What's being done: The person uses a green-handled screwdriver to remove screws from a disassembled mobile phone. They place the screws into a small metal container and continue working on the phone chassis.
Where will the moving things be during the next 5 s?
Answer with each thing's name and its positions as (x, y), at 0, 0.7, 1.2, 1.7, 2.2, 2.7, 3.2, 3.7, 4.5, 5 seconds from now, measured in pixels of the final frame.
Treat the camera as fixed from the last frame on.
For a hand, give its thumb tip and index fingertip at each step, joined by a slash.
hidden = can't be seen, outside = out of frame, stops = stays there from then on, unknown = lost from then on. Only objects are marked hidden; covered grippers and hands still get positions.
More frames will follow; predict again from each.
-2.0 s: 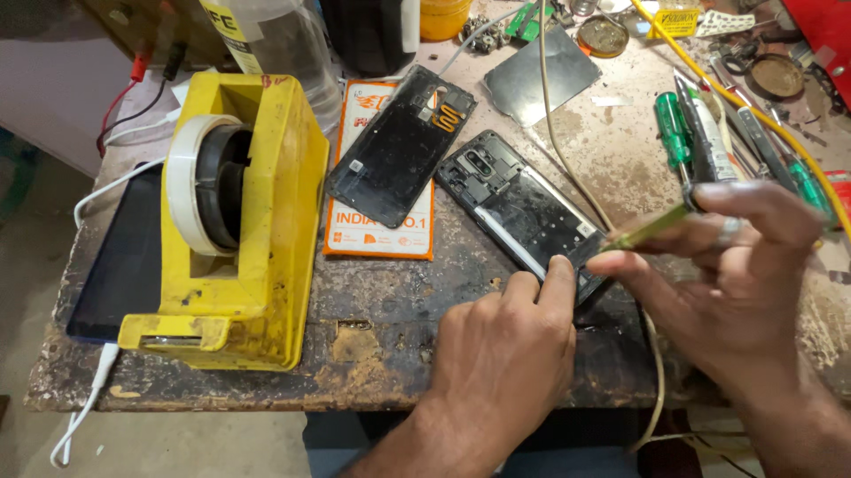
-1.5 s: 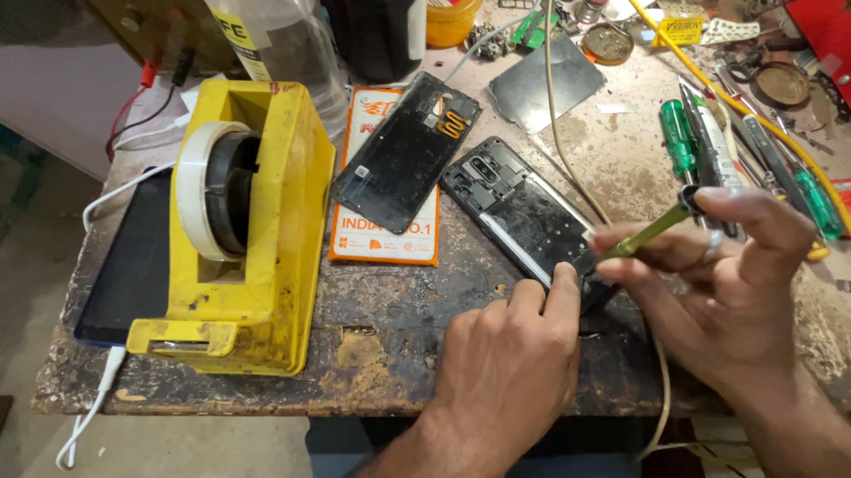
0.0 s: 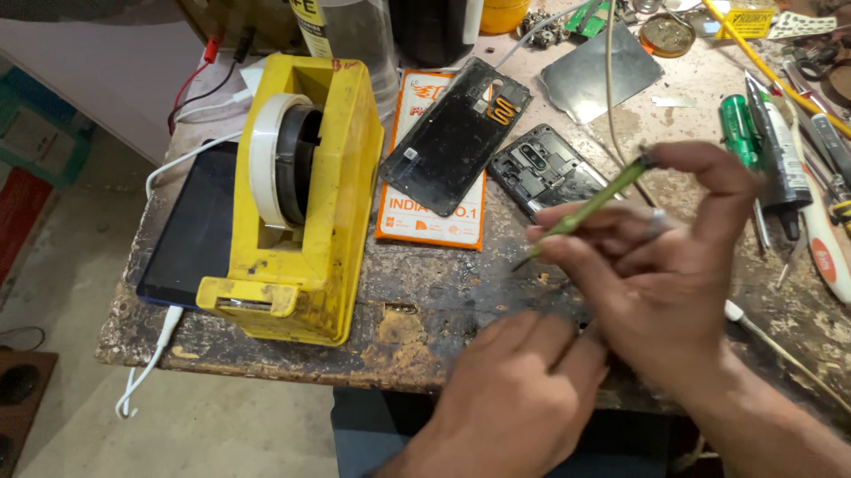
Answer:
green-handled precision screwdriver: (588, 208) (526, 194) (526, 198) (587, 171) (747, 99) (742, 121) (754, 127) (753, 124) (750, 44) (646, 88)
left hand: (605, 375)/(600, 329) (444, 280)/(440, 241) (466, 288)/(449, 244) (472, 276)/(454, 272) (505, 206)/(509, 222) (570, 185)/(578, 214) (573, 187)/(585, 212) (582, 186)/(592, 212) (619, 138)/(606, 139) (559, 162)/(583, 154)
right hand: (570, 232)/(660, 157) (509, 226)/(565, 151) (512, 227)/(570, 150) (563, 192)/(654, 128) (689, 115)/(696, 119) (685, 152)/(824, 56) (685, 161)/outside (695, 162)/outside (693, 91)/outside (621, 116)/(705, 37)

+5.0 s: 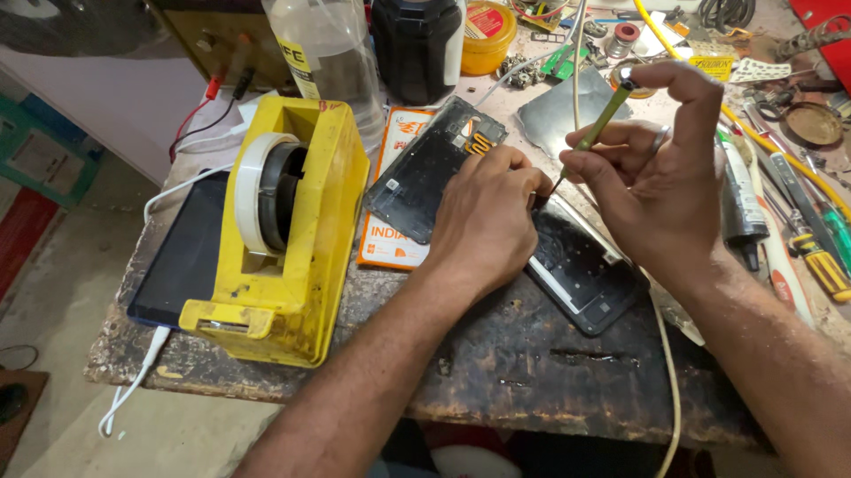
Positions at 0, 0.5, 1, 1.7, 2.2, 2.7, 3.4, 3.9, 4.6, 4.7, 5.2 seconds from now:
green-handled precision screwdriver: (593, 134) (583, 142) (580, 141) (592, 140) (587, 145) (578, 151) (570, 154) (549, 167) (455, 254) (453, 260) (467, 247)
left hand: (523, 197)/(545, 189) (516, 207)/(537, 190) (523, 236)/(527, 218) (525, 239)/(530, 206) (527, 259)/(523, 242) (487, 303)/(480, 262) (390, 328)/(371, 259) (383, 331)/(365, 259) (387, 337)/(368, 264) (389, 336)/(370, 264) (396, 340)/(375, 269)
right hand: (575, 157)/(639, 93) (559, 165)/(620, 102) (564, 165)/(623, 107) (572, 163)/(643, 99) (568, 168)/(629, 105) (562, 157)/(617, 109) (553, 163)/(610, 105) (533, 175)/(580, 135) (446, 286)/(489, 218) (445, 293)/(485, 225) (461, 270)/(505, 204)

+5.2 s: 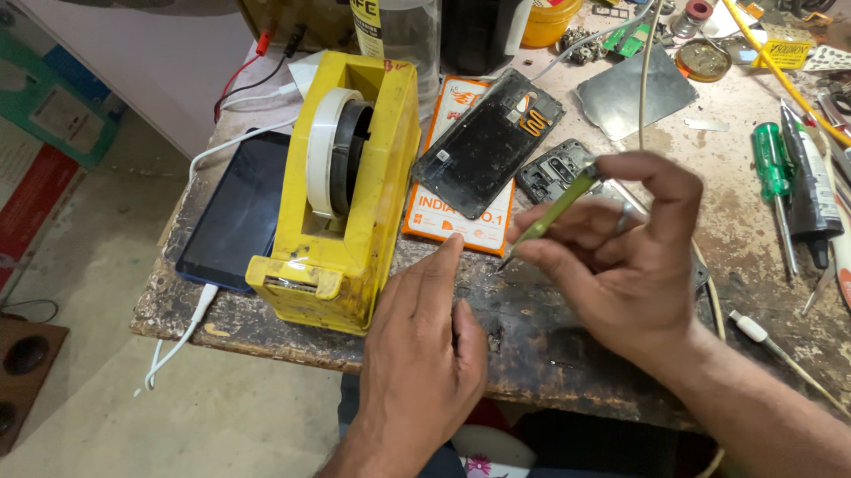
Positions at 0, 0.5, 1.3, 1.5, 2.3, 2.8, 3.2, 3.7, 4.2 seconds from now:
green-handled precision screwdriver: (551, 215) (667, 105) (651, 122) (647, 125) (626, 153) (626, 149) (619, 143) (565, 191) (529, 226)
right hand: (536, 240)/(605, 170) (638, 129)/(734, 53) (622, 151)/(706, 74) (616, 150)/(702, 73) (618, 149)/(686, 105) (608, 162)/(671, 99) (598, 167)/(667, 101) (552, 215)/(617, 137) (518, 258)/(573, 189)

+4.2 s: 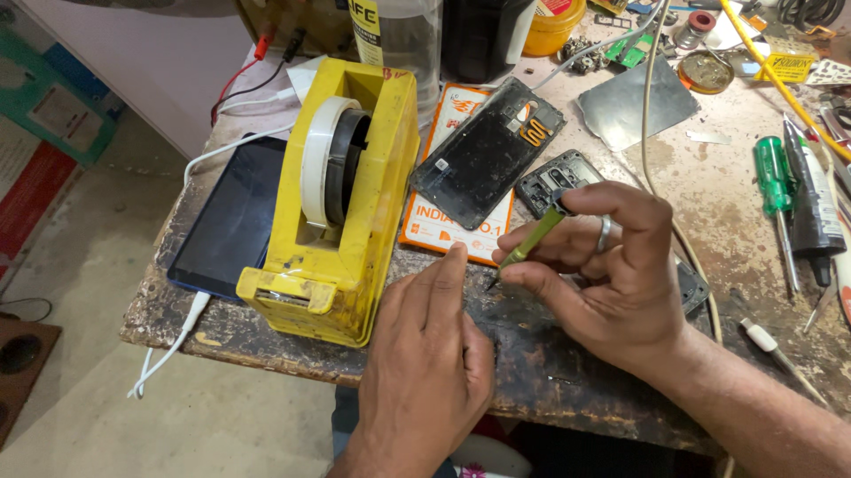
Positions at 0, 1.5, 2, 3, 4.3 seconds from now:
green-handled precision screwdriver: (529, 240) (635, 143) (622, 150) (600, 171) (600, 175)
right hand: (518, 272)/(575, 206) (615, 155)/(698, 95) (605, 169)/(677, 100) (572, 192)/(651, 122) (586, 197)/(651, 134)

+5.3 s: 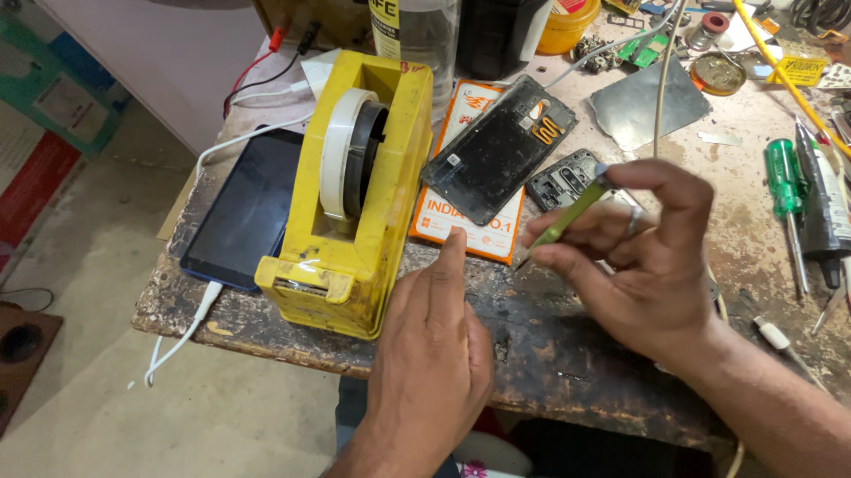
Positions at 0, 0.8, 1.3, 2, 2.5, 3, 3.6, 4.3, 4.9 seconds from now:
green-handled precision screwdriver: (564, 220) (571, 192) (571, 193) (553, 213) (602, 170) (604, 112) (599, 112) (559, 129) (578, 129)
left hand: (467, 316)/(448, 230) (483, 315)/(467, 249) (502, 310)/(475, 259) (491, 296)/(479, 258) (488, 297)/(477, 260) (487, 294)/(472, 259) (490, 295)/(472, 255) (485, 295)/(472, 254) (485, 303)/(473, 260)
right hand: (551, 243)/(616, 174) (554, 222)/(616, 144) (558, 217)/(618, 135) (541, 246)/(596, 170) (583, 194)/(662, 109) (577, 137)/(654, 65) (576, 137)/(648, 69) (554, 140)/(595, 84) (544, 144)/(612, 85)

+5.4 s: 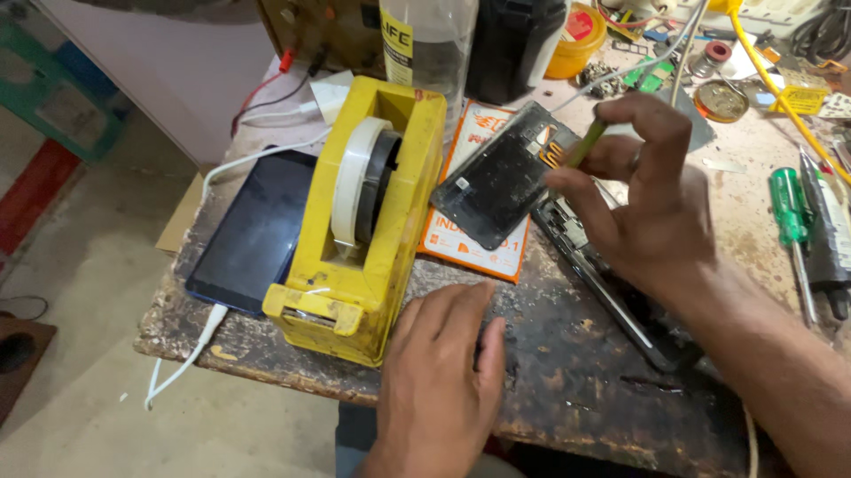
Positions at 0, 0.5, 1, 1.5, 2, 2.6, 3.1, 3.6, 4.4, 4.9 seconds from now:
green-handled precision screwdriver: (577, 155) (585, 159) (590, 163) (566, 238) (560, 242) (688, 110) (675, 118) (672, 119) stops
left hand: (496, 326)/(485, 285) (488, 325)/(483, 280) (475, 334)/(479, 281) (465, 333)/(465, 265) (467, 332)/(468, 263) stops
right hand: (552, 176)/(621, 113) (563, 187)/(628, 131) (554, 186)/(631, 128) (551, 263)/(609, 191) (552, 268)/(605, 192) (662, 114)/(758, 57) (654, 128)/(740, 75) (651, 129)/(735, 76) (641, 140)/(730, 80) (638, 144)/(720, 86)

